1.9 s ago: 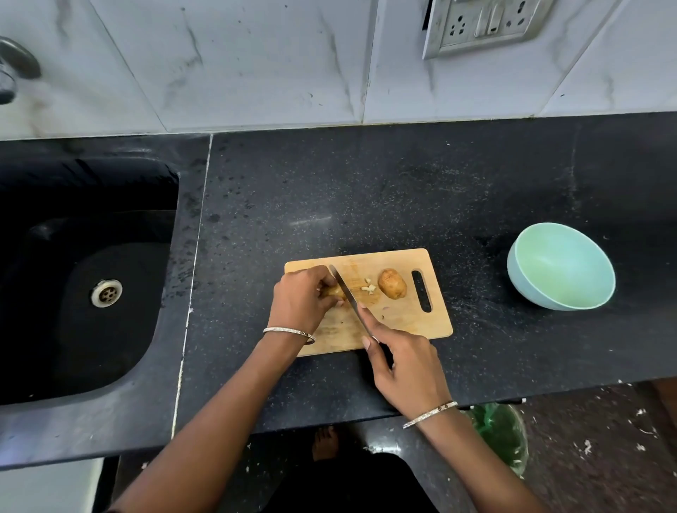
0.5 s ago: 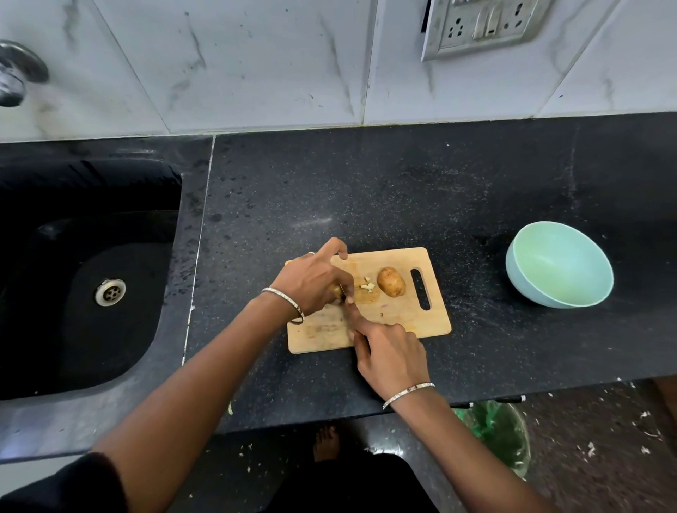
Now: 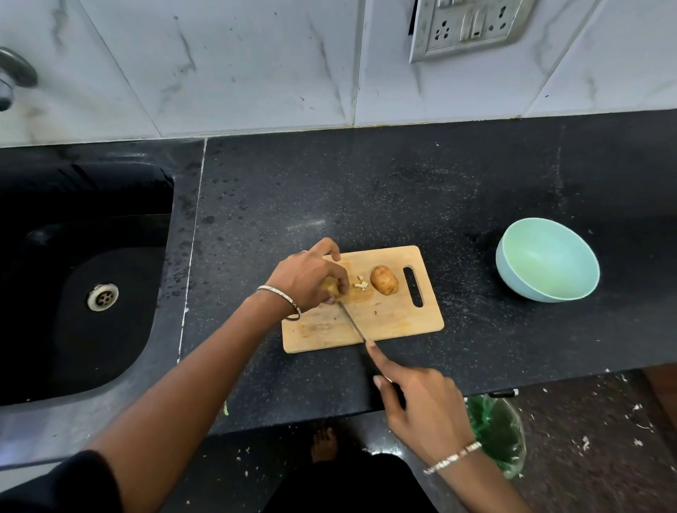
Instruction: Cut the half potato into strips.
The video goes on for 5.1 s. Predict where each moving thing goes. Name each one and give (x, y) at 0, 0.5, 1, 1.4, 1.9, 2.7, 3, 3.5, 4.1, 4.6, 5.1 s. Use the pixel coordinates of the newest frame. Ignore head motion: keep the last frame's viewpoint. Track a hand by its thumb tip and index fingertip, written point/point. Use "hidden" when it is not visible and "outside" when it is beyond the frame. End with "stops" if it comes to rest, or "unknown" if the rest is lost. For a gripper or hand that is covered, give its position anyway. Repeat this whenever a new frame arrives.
kitchen knife: (360, 332) (341, 300) (331, 286) (332, 293) (336, 305) (336, 306) (336, 304) (361, 339) (335, 302) (325, 289) (328, 296)
left hand: (332, 297)/(343, 289) (327, 301)/(321, 286) (323, 296)/(321, 292) (326, 298)/(321, 290) (327, 299)/(321, 290) (320, 300)/(332, 281) (314, 290)/(339, 295) (315, 291)/(342, 292) (326, 297)/(318, 286) (320, 296)/(319, 290) (324, 300)/(318, 292)
right hand: (377, 376)/(362, 334) (348, 331)/(338, 295) (338, 315)/(327, 280) (341, 328)/(331, 288) (346, 341)/(337, 299) (341, 335)/(333, 297) (341, 334)/(335, 294) (375, 389)/(371, 342) (343, 337)/(336, 297) (332, 320)/(322, 282) (336, 333)/(326, 293)

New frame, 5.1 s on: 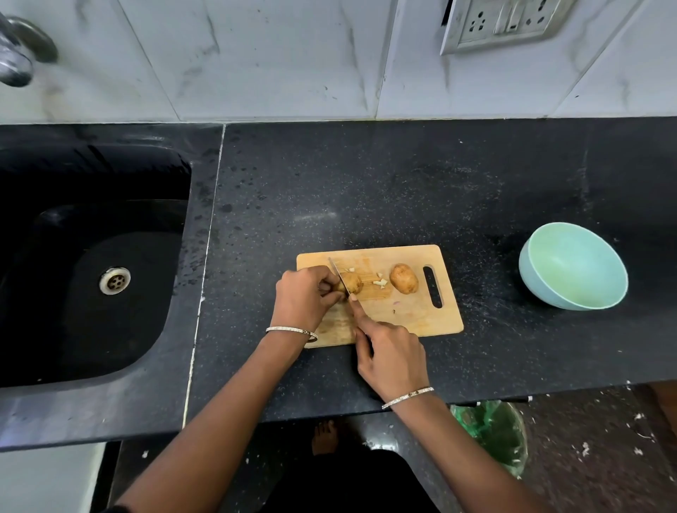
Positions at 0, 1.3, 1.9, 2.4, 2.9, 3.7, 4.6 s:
kitchen knife: (348, 293) (360, 306) (354, 300) (355, 292) (354, 300) (344, 293) (347, 301)
right hand: (355, 331)/(347, 290) (369, 339)/(359, 302) (361, 327)/(353, 291) (365, 323)/(361, 289) (362, 334)/(357, 297) (352, 329)/(343, 291) (354, 334)/(348, 294)

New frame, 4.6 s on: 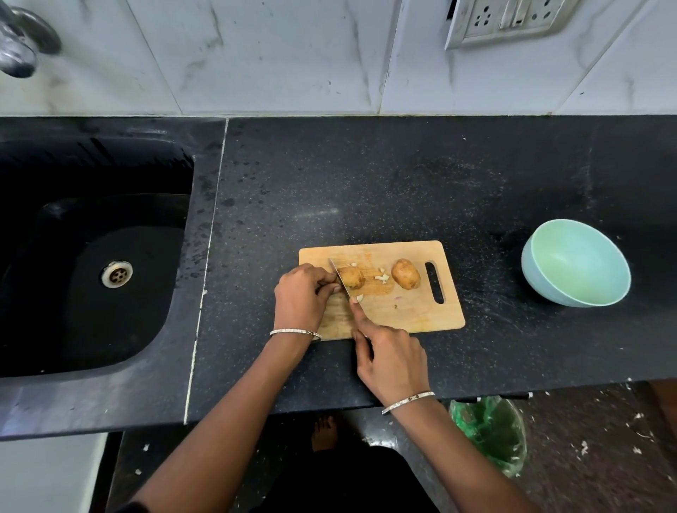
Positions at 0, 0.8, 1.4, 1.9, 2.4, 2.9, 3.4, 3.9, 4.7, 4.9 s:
left hand: (338, 287)/(335, 282) (337, 290)/(335, 280) (329, 286)/(331, 284) (333, 286)/(332, 283) (338, 290)/(334, 285) (336, 289)/(333, 285) (329, 287)/(327, 282) (330, 279)/(330, 275) (322, 280)/(324, 274) (324, 281)/(327, 277)
right hand: (356, 329)/(350, 289) (359, 343)/(355, 303) (353, 340)/(344, 299) (357, 335)/(348, 294) (357, 329)/(346, 295) (362, 341)/(351, 306) (354, 331)/(352, 300) (358, 317)/(355, 287) (358, 326)/(351, 293) (355, 326)/(347, 291)

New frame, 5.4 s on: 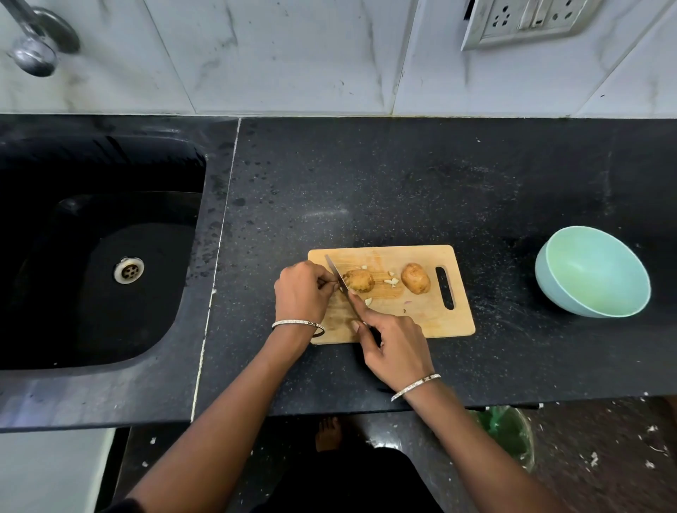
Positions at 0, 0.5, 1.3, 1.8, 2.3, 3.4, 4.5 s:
kitchen knife: (347, 291) (351, 305) (373, 305) (369, 314) (356, 326) (402, 307) (388, 331)
left hand: (332, 284)/(337, 282) (329, 295)/(332, 289) (328, 295)/(332, 293) (336, 300)/(335, 300) (331, 302)/(332, 302) (339, 291)/(339, 287) (353, 305)/(350, 305)
right hand: (356, 323)/(348, 290) (358, 334)/(350, 301) (379, 339)/(377, 306) (382, 347)/(377, 311) (372, 359)/(361, 322) (412, 349)/(411, 312) (401, 372)/(399, 333)

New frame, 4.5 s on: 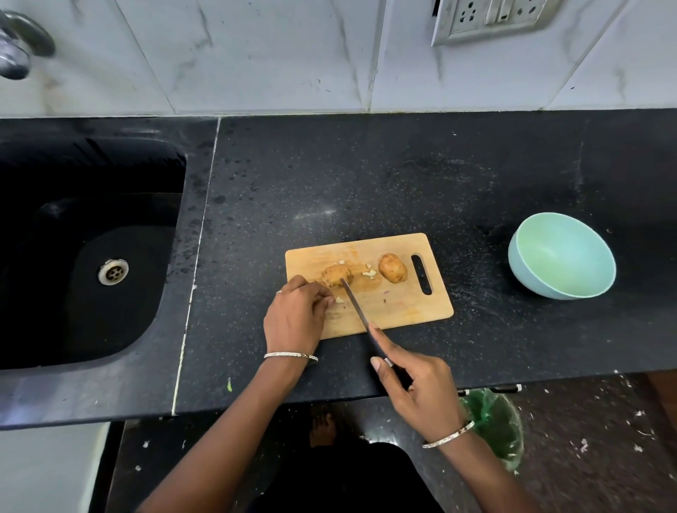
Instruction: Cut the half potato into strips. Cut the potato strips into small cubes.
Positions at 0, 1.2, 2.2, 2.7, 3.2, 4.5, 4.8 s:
kitchen knife: (363, 318) (352, 323) (359, 310) (346, 304) (334, 303) (328, 294) (333, 296)
left hand: (331, 295)/(328, 296) (335, 302)/(331, 304) (324, 279)/(321, 270) (316, 286)/(313, 276) (315, 283)/(314, 275) (317, 283)/(316, 277) (308, 280)/(311, 278)
right hand: (376, 357)/(373, 319) (368, 364)/(358, 327) (369, 351)/(369, 310) (355, 339)/(354, 301) (341, 336)/(339, 297) (334, 336)/(326, 291) (349, 325)/(339, 290)

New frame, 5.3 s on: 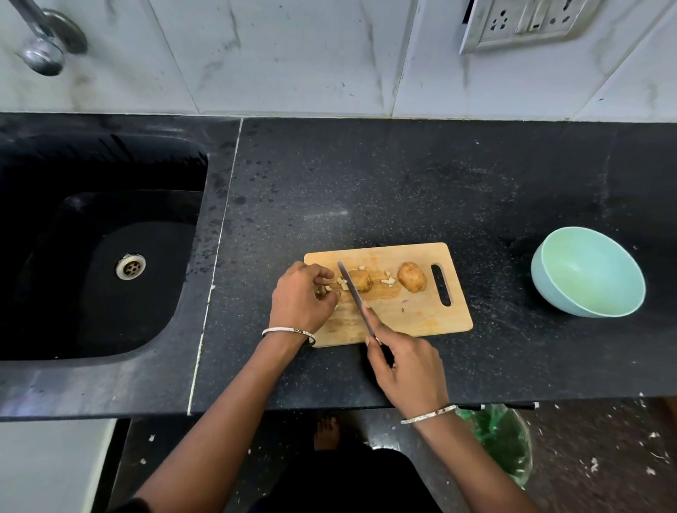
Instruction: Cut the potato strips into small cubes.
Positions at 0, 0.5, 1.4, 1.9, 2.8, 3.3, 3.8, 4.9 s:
kitchen knife: (359, 303) (356, 304) (360, 301) (364, 302) (371, 307) (372, 306) (368, 306) (359, 307)
left hand: (336, 291)/(333, 277) (333, 289)/(329, 276) (331, 276)/(330, 273) (346, 274)/(347, 277) (354, 285)/(346, 270) (352, 289)/(342, 275) (354, 288)/(344, 272) (346, 293)/(334, 275)
right hand: (370, 340)/(363, 302) (365, 340)/(359, 304) (373, 340)/(371, 304) (375, 340)/(374, 304) (380, 337)/(380, 303) (381, 338)/(379, 304) (379, 338)/(374, 303) (369, 340)/(364, 305)

